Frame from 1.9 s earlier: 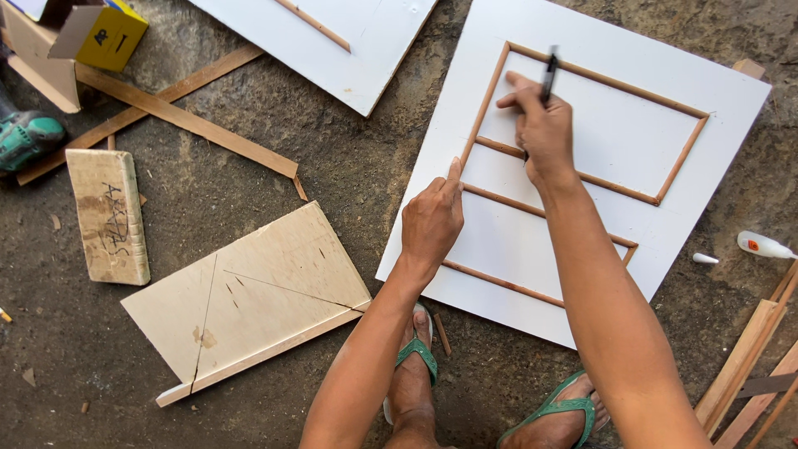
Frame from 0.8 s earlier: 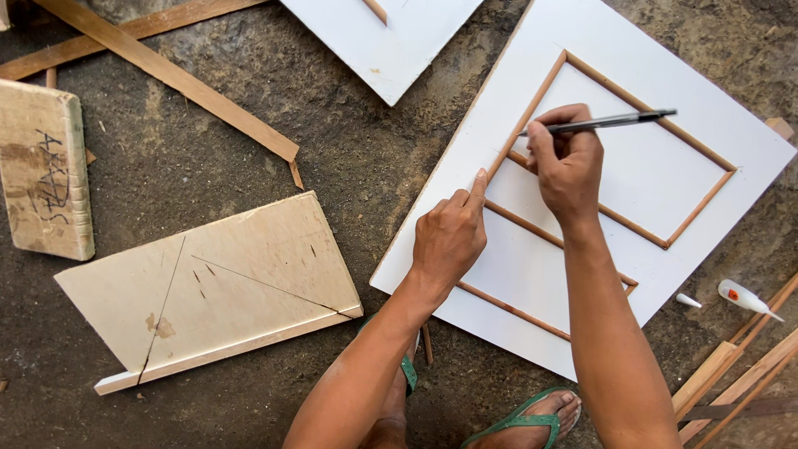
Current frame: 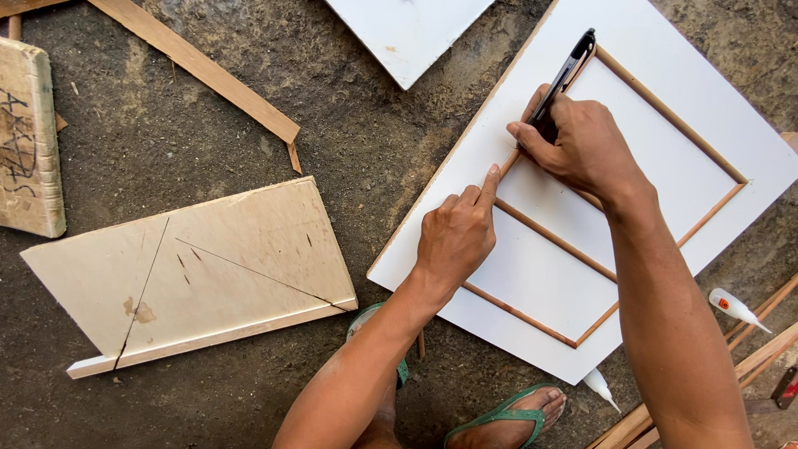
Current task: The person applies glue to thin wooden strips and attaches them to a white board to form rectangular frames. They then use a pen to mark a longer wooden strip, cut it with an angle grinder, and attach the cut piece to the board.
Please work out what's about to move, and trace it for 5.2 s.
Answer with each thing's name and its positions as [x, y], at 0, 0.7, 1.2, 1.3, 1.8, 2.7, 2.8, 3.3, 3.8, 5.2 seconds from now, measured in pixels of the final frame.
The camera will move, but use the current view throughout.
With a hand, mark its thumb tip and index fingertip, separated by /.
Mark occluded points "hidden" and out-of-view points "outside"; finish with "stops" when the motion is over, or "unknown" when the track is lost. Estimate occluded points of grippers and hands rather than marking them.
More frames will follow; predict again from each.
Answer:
black pen: [562, 79] [560, 77] [560, 75] [561, 75] [558, 74] [558, 74] [558, 72] [559, 73] [565, 75] outside
long thin wooden strip: [510, 163] [510, 164] [510, 163] [510, 162] [509, 163] [510, 162] [510, 163] [509, 163] [511, 163] [500, 107]
left hand: [479, 206]/[495, 166] [479, 207]/[494, 167] [480, 206]/[494, 167] [480, 206]/[496, 168] [479, 205]/[495, 169] [480, 206]/[496, 168] [480, 206]/[495, 170] [479, 205]/[496, 168] [482, 205]/[496, 170] [476, 169]/[478, 138]
right hand: [522, 122]/[533, 126] [520, 124]/[531, 129] [518, 123]/[531, 130] [520, 123]/[532, 129] [518, 123]/[532, 128] [516, 125]/[530, 127] [516, 124]/[530, 127] [516, 123]/[530, 126] [517, 123]/[529, 127] [752, 323]/[778, 336]

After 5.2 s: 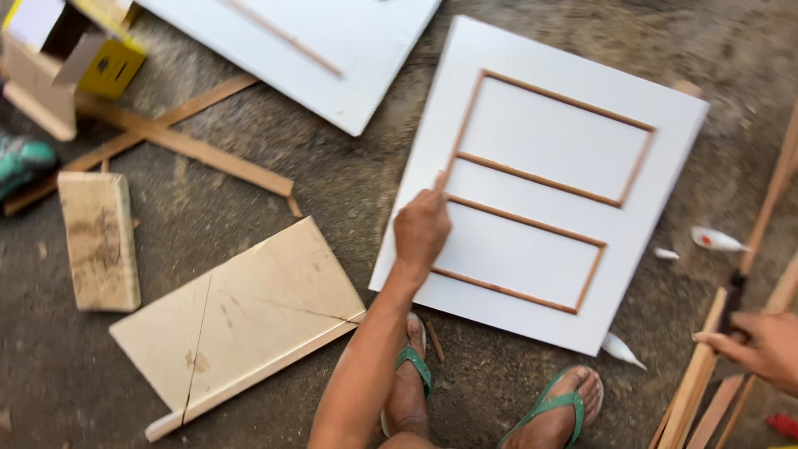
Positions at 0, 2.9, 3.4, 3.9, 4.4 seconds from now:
black pen: [732, 306] hidden outside stops
long thin wooden strip: [454, 152] outside outside outside [179, 446]
left hand: [440, 198]/[440, 174] [364, 370]/[371, 355] [287, 371]/[294, 361] [289, 362]/[298, 354] [293, 366]/[302, 358]
right hand: [696, 331]/[722, 343] [414, 315]/[389, 311] [396, 327]/[378, 314] [408, 321]/[395, 305] [398, 316]/[398, 313]

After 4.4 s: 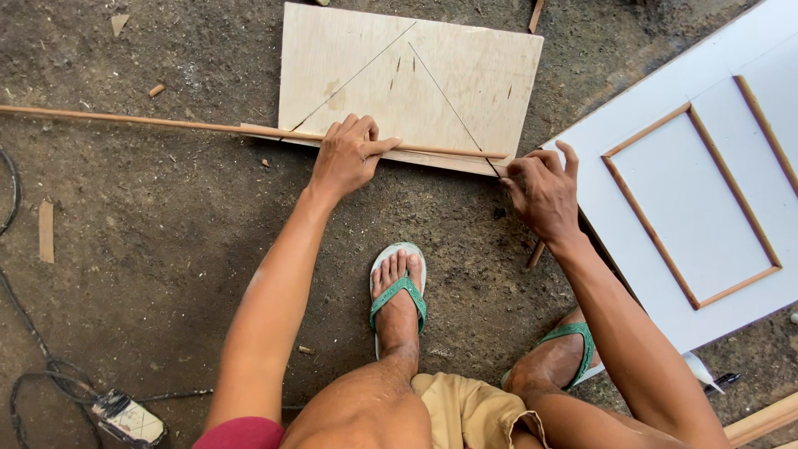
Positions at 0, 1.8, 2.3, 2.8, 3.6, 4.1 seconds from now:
long thin wooden strip: [249, 130] [273, 143] [327, 152] [269, 104] stops
left hand: [381, 149]/[393, 148] [523, 242]/[536, 256] [451, 220]/[446, 223] [367, 156]/[366, 154] [386, 181]/[383, 164] [398, 184]/[394, 170]

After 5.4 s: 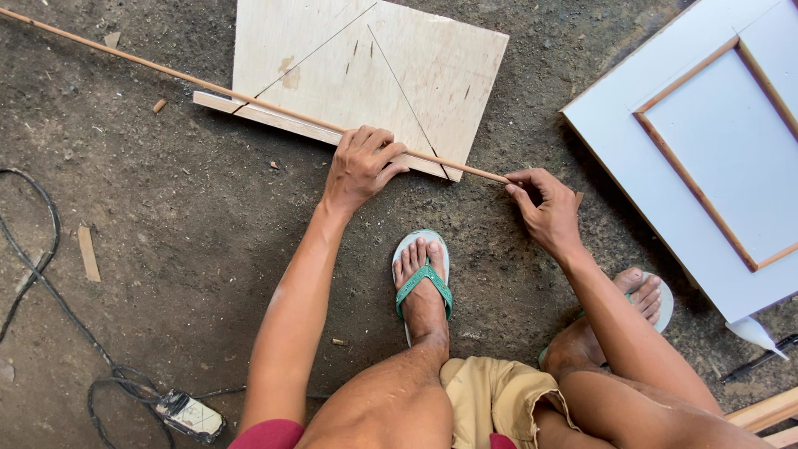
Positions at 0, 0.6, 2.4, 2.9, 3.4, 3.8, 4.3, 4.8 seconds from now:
long thin wooden strip: [256, 102] [260, 101] [311, 128] [252, 116] [316, 150] stops
teal angle grinder: hidden hidden outside outside [793, 412] [609, 248] [545, 280] [573, 309]
left hand: [411, 166]/[398, 154] [412, 163]/[397, 158] [410, 170]/[404, 158] [415, 188]/[411, 171] [563, 269]/[561, 263] [600, 413]/[574, 314] [543, 393]/[532, 369] [539, 399]/[529, 378]
right hand: [512, 183]/[508, 176] [512, 182]/[509, 175] outside unknown

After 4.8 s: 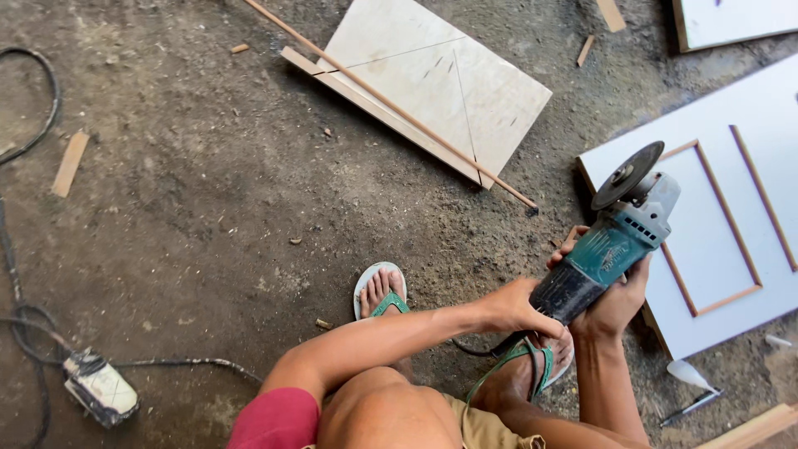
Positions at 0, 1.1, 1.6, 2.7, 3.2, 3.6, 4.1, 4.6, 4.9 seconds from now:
long thin wooden strip: [389, 105] [389, 105] [379, 76] [375, 71] [395, 98] [401, 108] stops
teal angle grinder: [608, 252] [595, 235] [604, 239] [600, 230] [587, 227] [560, 210] [533, 202] stops
left hand: [566, 335]/[554, 322] [541, 306]/[530, 266] [454, 147]/[455, 138] [461, 156]/[453, 150] [454, 154]/[449, 155] [452, 155]/[445, 154] [447, 152]/[442, 155] stops
right hand: [648, 250]/[579, 228] [563, 252]/[575, 240] [578, 251]/[579, 241] [575, 243]/[579, 233] [559, 242]/[573, 229] [533, 233]/[550, 214] [514, 224]/[529, 206] stops

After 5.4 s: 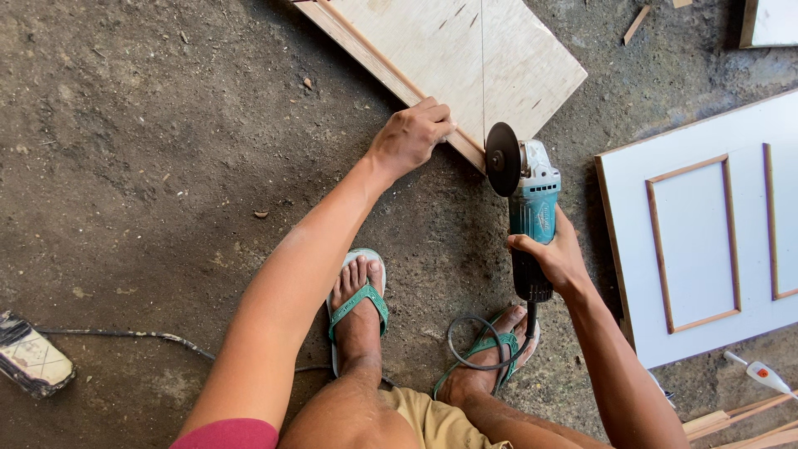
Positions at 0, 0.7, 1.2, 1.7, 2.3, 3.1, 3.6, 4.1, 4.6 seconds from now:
teal angle grinder: [534, 218] [532, 217] [533, 216] [532, 215] [531, 215] [530, 215] [529, 216] [589, 242] [582, 277]
left hand: [447, 134]/[441, 139] [446, 134]/[440, 139] [446, 134]/[442, 139] [445, 133]/[443, 140] [445, 132]/[441, 140] [445, 131]/[440, 141] [444, 133]/[440, 141] [461, 172]/[464, 162] [548, 362]/[535, 330]
right hand: [508, 240]/[527, 218] [507, 239]/[527, 218] [505, 238]/[527, 217] [505, 238]/[526, 214] [503, 238]/[525, 215] [501, 236]/[524, 214] [499, 240]/[521, 217] [563, 263]/[559, 241] [622, 286]/[556, 257]

